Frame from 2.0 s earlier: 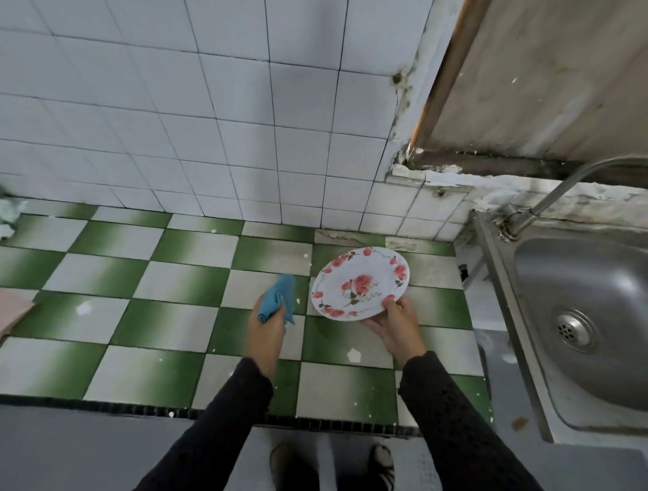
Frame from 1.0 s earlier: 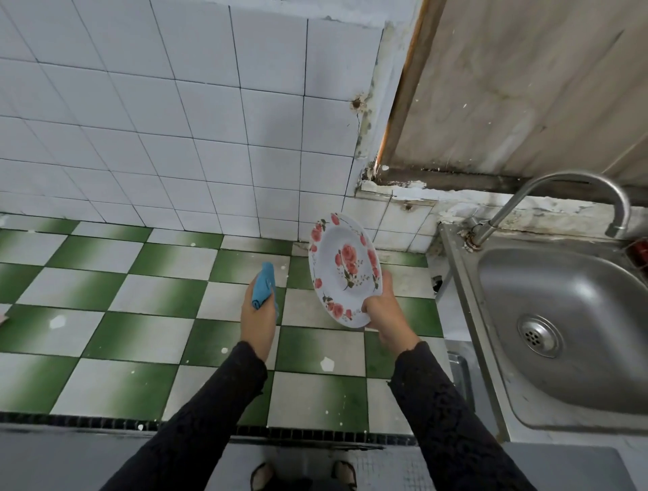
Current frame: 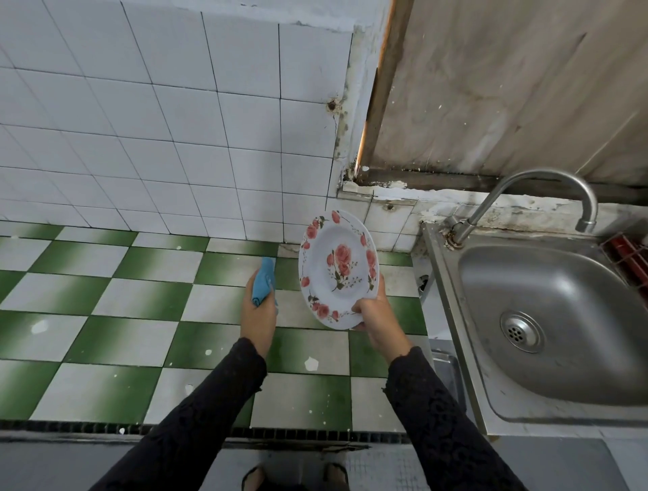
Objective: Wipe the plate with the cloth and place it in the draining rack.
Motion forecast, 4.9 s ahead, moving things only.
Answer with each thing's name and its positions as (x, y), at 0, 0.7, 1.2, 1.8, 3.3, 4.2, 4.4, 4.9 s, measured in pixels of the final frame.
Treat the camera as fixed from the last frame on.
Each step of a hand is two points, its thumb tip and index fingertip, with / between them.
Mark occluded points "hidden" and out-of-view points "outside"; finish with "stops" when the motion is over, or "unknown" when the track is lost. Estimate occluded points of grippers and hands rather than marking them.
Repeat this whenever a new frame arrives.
white plate with red roses: (339, 268) (315, 268) (311, 263) (286, 258) (309, 263) (328, 256) (319, 250) (306, 250)
blue cloth: (263, 280) (299, 255) (304, 247) (316, 214) (286, 254) (297, 285) (274, 263) (243, 286)
left hand: (271, 292)/(264, 271) (314, 278)/(307, 245) (322, 269)/(313, 235) (343, 228)/(327, 192) (297, 281)/(294, 249) (296, 293)/(303, 272) (286, 268)/(291, 248) (255, 260)/(258, 252)
right hand: (355, 309)/(360, 266) (361, 264)/(336, 266) (358, 255)/(334, 254) (343, 242)/(315, 248) (359, 237)/(333, 244) (362, 241)/(353, 248) (365, 243)/(354, 257) (366, 260)/(354, 255)

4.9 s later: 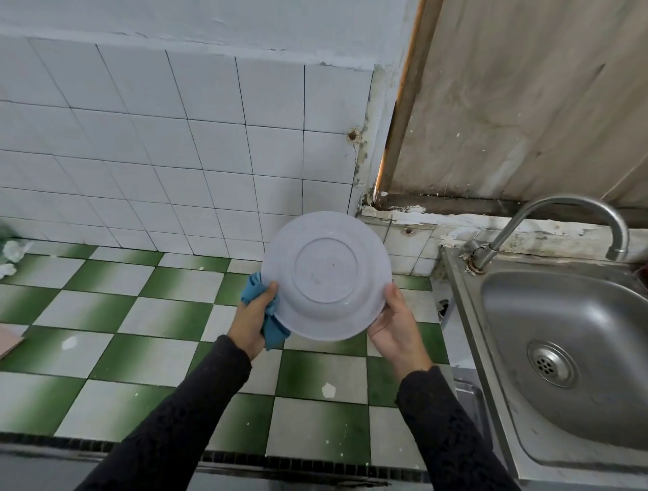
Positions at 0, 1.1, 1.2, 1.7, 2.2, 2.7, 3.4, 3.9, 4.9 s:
white plate with red roses: (326, 274) (340, 303) (345, 305) (343, 307) (346, 284) (329, 303) (362, 307) (365, 294) (366, 304)
blue cloth: (263, 309) (353, 277) (337, 268) (324, 265) (309, 309) (329, 292) (333, 322) (315, 310) (285, 308)
left hand: (276, 284)/(279, 275) (358, 302)/(362, 261) (344, 288)/(347, 253) (335, 269)/(340, 258) (327, 317)/(308, 288) (341, 306)/(333, 271) (342, 350)/(334, 302) (317, 319)/(317, 290) (297, 313)/(282, 293)
right hand: (386, 285)/(373, 279) (376, 275)/(355, 271) (380, 273)/(359, 270) (374, 272)/(356, 272) (391, 272)/(372, 267) (368, 284)/(348, 284) (409, 299)/(391, 295) (385, 295)/(385, 290) (409, 322)/(406, 310)

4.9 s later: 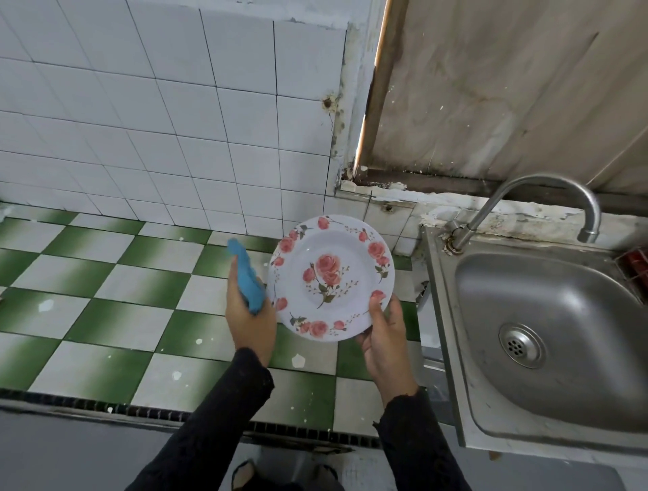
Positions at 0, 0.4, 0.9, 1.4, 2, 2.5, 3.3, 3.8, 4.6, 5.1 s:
white plate with red roses: (331, 276) (322, 293) (333, 294) (379, 306) outside outside outside outside outside outside
blue cloth: (247, 276) (332, 287) (316, 329) (316, 306) (611, 343) outside outside outside outside outside
left hand: (259, 281)/(246, 261) (341, 311)/(339, 272) (313, 355)/(330, 315) (325, 301)/(332, 303) outside/(642, 350) outside outside outside outside outside
right hand: (372, 295)/(371, 283) (365, 303)/(359, 292) (379, 302)/(373, 294) (423, 322)/(409, 311) outside unknown

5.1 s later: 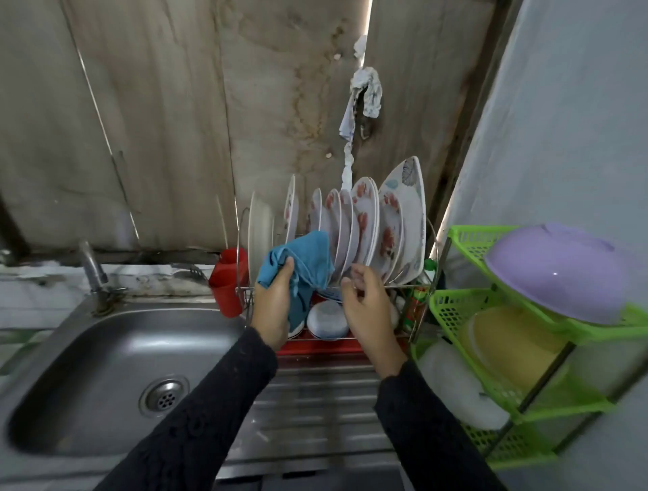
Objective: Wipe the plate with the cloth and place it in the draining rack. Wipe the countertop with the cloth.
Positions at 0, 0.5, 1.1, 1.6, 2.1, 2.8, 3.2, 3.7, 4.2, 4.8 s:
blue cloth: (300, 269) (144, 365) outside outside outside outside outside outside outside outside
left hand: (293, 260)/(299, 251) (138, 352)/(156, 348) outside outside outside outside outside outside outside outside
right hand: (345, 279)/(349, 265) (157, 367)/(172, 339) outside outside outside outside outside outside outside outside

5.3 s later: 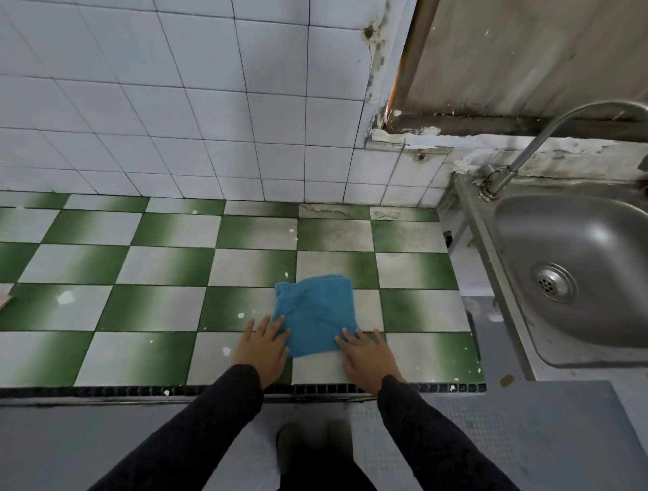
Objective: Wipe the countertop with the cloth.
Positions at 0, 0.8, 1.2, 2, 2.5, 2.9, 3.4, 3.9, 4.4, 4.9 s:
blue cloth: (316, 315) (320, 305) (330, 298) (319, 294) (317, 301) (324, 287) (349, 226) (359, 259) (362, 289) (348, 340)
left hand: (287, 344)/(288, 323) (297, 306)/(299, 279) (314, 276)/(318, 259) (288, 326)/(282, 324) (278, 323)/(281, 319) (300, 283)/(301, 285) (337, 228)/(327, 211) (331, 286)/(342, 273) (327, 314)/(348, 296) (310, 365)/(334, 343)
right hand: (348, 358)/(339, 340) (350, 323)/(339, 308) (359, 281)/(347, 255) (340, 322)/(341, 319) (340, 341)/(337, 337) (332, 318)/(330, 296) (372, 223)/(366, 226) (389, 279)/(371, 263) (393, 313)/(376, 293) (383, 376)/(365, 349)

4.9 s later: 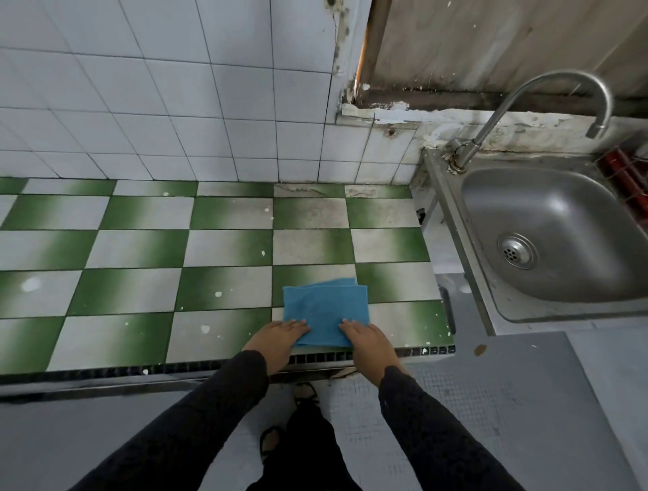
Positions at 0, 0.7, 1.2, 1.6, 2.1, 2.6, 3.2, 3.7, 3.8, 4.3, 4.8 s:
blue cloth: (325, 312) (323, 300) (341, 276) (346, 271) (324, 288) (269, 281) (273, 252) (286, 285) (284, 281) (285, 279) (278, 274)
left hand: (288, 337)/(311, 315) (293, 306)/(294, 281) (305, 289)/(323, 272) (310, 287)/(333, 265) (292, 286)/(303, 278) (252, 266)/(269, 254) (238, 269)/(241, 266) (246, 301)/(248, 300) (243, 271)/(248, 265) (265, 306)/(275, 286) (270, 299)/(270, 279)
right hand: (359, 344)/(342, 320) (347, 316)/(352, 293) (374, 283)/(348, 266) (380, 290)/(363, 273) (334, 297)/(339, 297) (291, 267)/(288, 263) (308, 260)/(301, 255) (315, 300)/(314, 297) (316, 278)/(315, 266) (318, 310)/(311, 299) (311, 275)/(305, 273)

